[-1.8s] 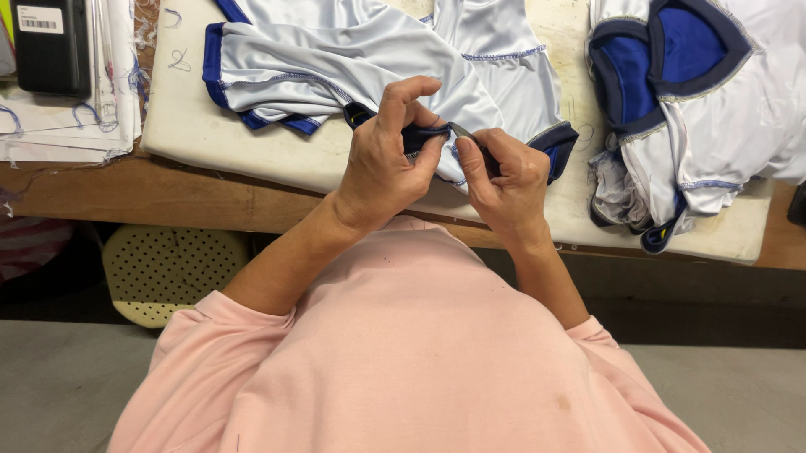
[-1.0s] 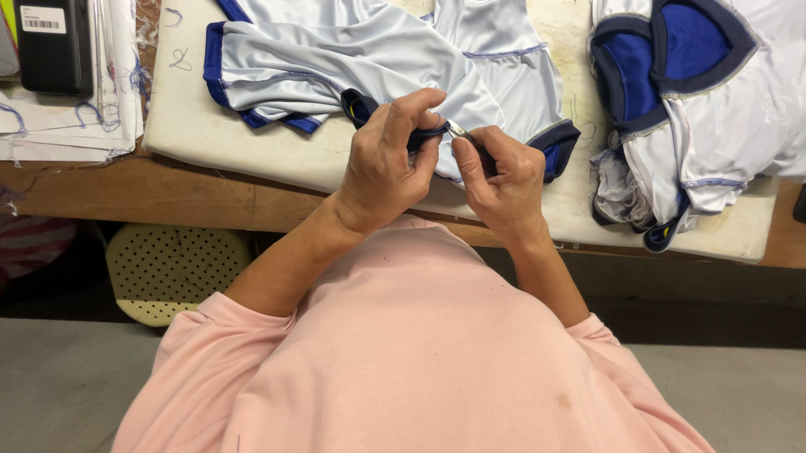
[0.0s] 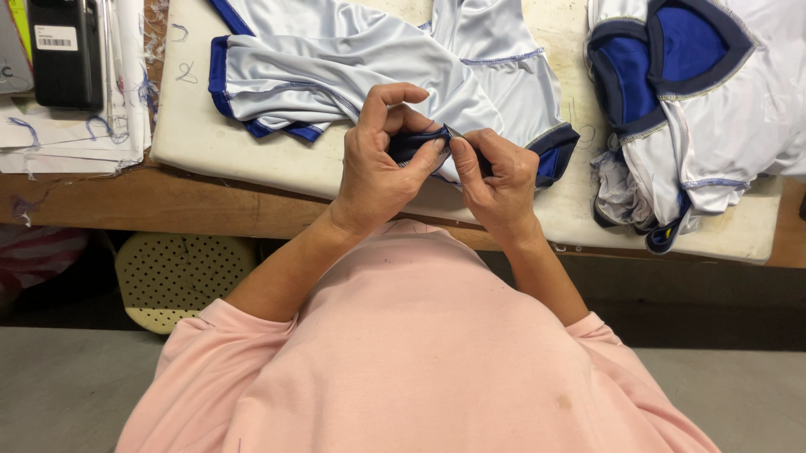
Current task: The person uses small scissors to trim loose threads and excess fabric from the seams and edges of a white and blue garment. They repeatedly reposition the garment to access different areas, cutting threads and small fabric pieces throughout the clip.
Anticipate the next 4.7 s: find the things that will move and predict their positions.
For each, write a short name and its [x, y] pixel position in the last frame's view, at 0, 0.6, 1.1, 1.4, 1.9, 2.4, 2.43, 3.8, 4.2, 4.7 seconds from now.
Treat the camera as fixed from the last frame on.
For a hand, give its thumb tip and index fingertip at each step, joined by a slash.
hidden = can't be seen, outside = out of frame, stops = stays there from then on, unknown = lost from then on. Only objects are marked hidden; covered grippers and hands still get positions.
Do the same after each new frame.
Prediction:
white jersey with blue trim: [403, 69] [383, 111] [381, 65] [392, 60] [362, 74] [362, 91] [361, 91] [365, 79] stops
small red-handled thread snips: [469, 145] [556, 139] [530, 104] [557, 116] [551, 106] [405, 181] [405, 183] [406, 113] stops
left hand: [440, 142]/[422, 95] [235, 97]/[226, 64] [403, 125]/[406, 87] [365, 114]/[374, 109] [326, 142]/[339, 137] [321, 156]/[303, 169] [312, 151]/[298, 164] [378, 119]/[372, 110] stops
right hand: [454, 140]/[458, 150] [525, 136]/[548, 121] [520, 108]/[537, 96] [535, 114]/[542, 114] [540, 99]/[545, 101] [390, 185]/[384, 175] [402, 179]/[391, 167] [391, 115]/[391, 115] stops

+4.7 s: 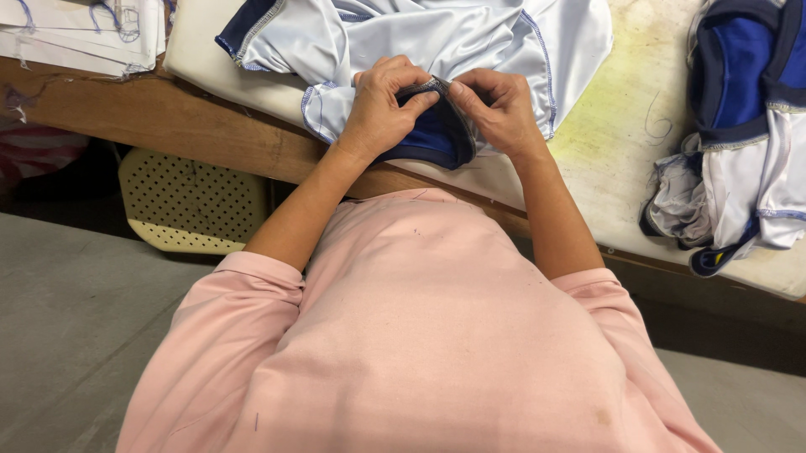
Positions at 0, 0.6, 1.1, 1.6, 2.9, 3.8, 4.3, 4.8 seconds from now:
left hand: [436, 96]/[430, 89] [434, 90]/[429, 85] [434, 91]/[427, 87] [436, 85]/[437, 79] [443, 86]/[454, 76] [446, 82]/[454, 71] stops
right hand: [451, 88]/[448, 90] [447, 89]/[449, 85] [450, 87]/[456, 87] [454, 87]/[457, 86] [478, 82]/[467, 96] [465, 89]/[465, 103] stops

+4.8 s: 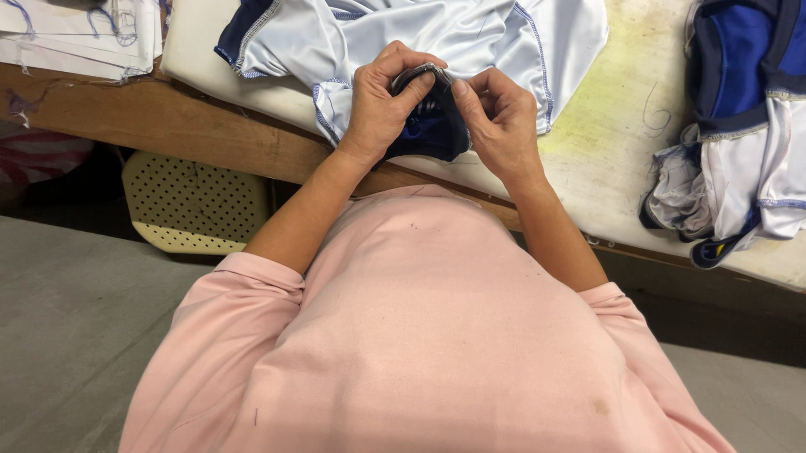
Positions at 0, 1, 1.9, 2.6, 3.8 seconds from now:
white jersey with blue trim: [422, 38] [429, 53] [428, 41] [429, 48] [427, 40]
small red-handled thread snips: [458, 82] [533, 87] [535, 128] [575, 87] [522, 110]
left hand: [436, 75]/[443, 68] [400, 21]/[395, 13] [473, 142]/[481, 95] [468, 137]/[512, 127] [478, 128]/[500, 74]
right hand: [458, 84]/[457, 98] [526, 80]/[532, 75] [494, 139]/[503, 123] [547, 89]/[541, 96] [520, 104]/[523, 123]

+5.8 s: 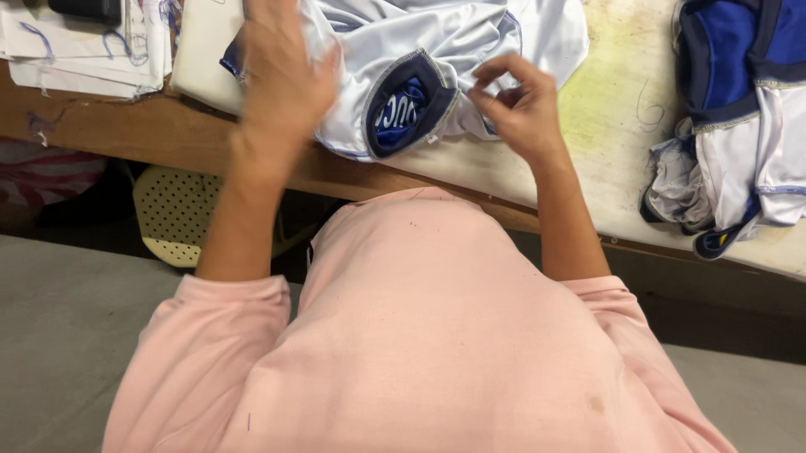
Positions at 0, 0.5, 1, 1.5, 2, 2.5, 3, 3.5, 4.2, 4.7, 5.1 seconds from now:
white jersey with blue trim: [416, 57] [411, 62] [409, 58] [415, 54] [414, 51] [409, 52] [410, 52] [417, 53] [412, 56] [393, 71] [405, 74]
small red-handled thread snips: [494, 101] [506, 115] [497, 115] [517, 98] [499, 127] [490, 108] [600, 77] [597, 75] [458, 115] [441, 156] [489, 111]
left hand: [340, 39]/outside [423, 130]/[434, 116] [451, 126]/[454, 122] [450, 111]/[460, 98] [453, 114]/[461, 92] [447, 106]/[460, 101] [392, 115]/[405, 89] [365, 84]/[364, 74] [399, 108]/[401, 114] [414, 140]/[413, 137] [459, 130]/[456, 106]
right hand: [471, 91]/[479, 76] [489, 129]/[489, 110] [466, 109]/[471, 111] [506, 98]/[504, 106] [478, 117]/[486, 129] [480, 112]/[483, 107] [579, 85]/[567, 91] [586, 66]/[594, 63] [442, 127]/[439, 100] [433, 171]/[432, 152] [469, 106]/[467, 105]

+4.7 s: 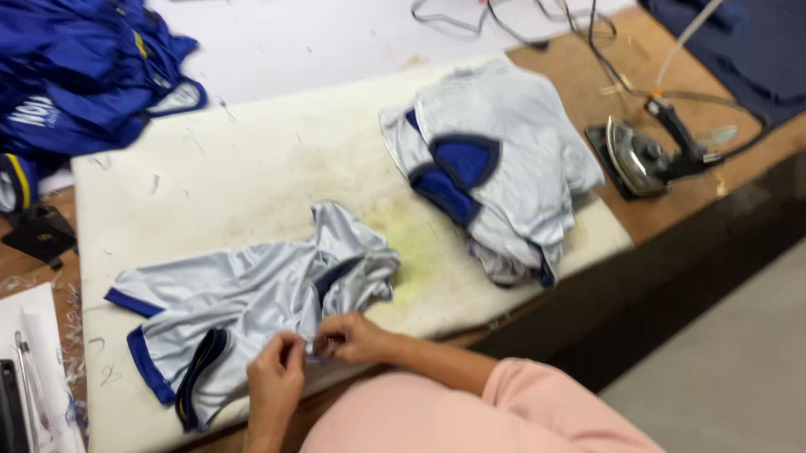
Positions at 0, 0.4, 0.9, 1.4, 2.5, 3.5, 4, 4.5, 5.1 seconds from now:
white jersey with blue trim: [258, 308] [264, 309] [272, 281] [274, 286] [278, 291] [264, 296] [368, 192] [299, 267] [306, 249]
small red-handled thread snips: [330, 340] [340, 291] [341, 289] [330, 294] [399, 262] [383, 248] [388, 229] [392, 209] [321, 303]
left hand: [299, 345]/[297, 344] [317, 325]/[306, 310] [307, 327]/[306, 313] [294, 340]/[288, 327] [199, 399]/[203, 402] [277, 370]/[247, 351] unknown
right hand: [331, 354]/[321, 343] [324, 297]/[324, 296] [315, 305]/[316, 298] [307, 308]/[308, 299] [382, 269]/[386, 270] [361, 264]/[365, 252] [436, 163]/[433, 149] [372, 221]/[370, 211] [311, 307]/[311, 305]

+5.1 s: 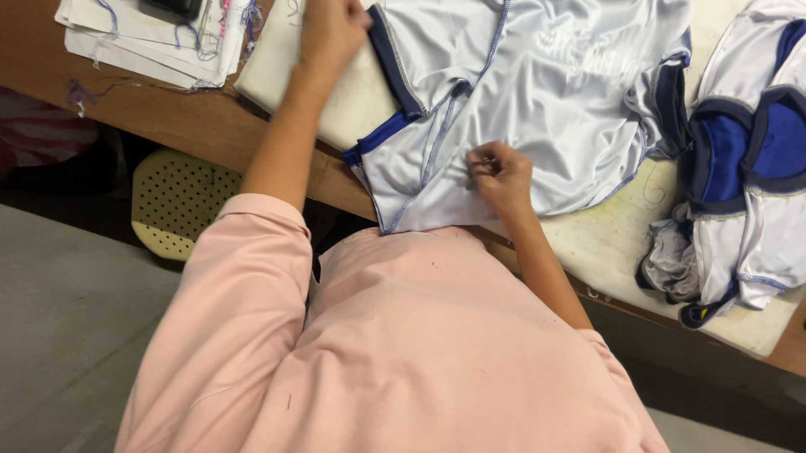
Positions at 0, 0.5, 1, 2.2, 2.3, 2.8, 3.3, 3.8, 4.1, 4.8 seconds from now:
white jersey with blue trim: [523, 101] [554, 122] [535, 121] [557, 101] [555, 102] [535, 120] [529, 120] [537, 117] [542, 102] [545, 120]
small red-handled thread snips: [489, 164] [549, 172] [639, 214] [733, 231] [733, 231] [733, 231] [733, 231] [661, 218] [560, 197] [710, 206]
left hand: [369, 32]/[355, 21] [318, 11]/outside [412, 205]/[424, 206] [544, 217]/[580, 151] [534, 213]/[591, 164] [424, 176]/[445, 148] [496, 83]/[508, 67] [463, 193]/[449, 148] [485, 87]/[511, 82] [511, 207]/[516, 200]
right hand: [479, 160]/[480, 158] [529, 164]/[528, 168] [628, 205]/[653, 206] [589, 176]/[547, 184] [564, 188]/[530, 205] [668, 173]/[648, 198] [578, 187]/[590, 180] [656, 227]/[657, 225] [526, 193]/[544, 170] [662, 182]/[666, 171]

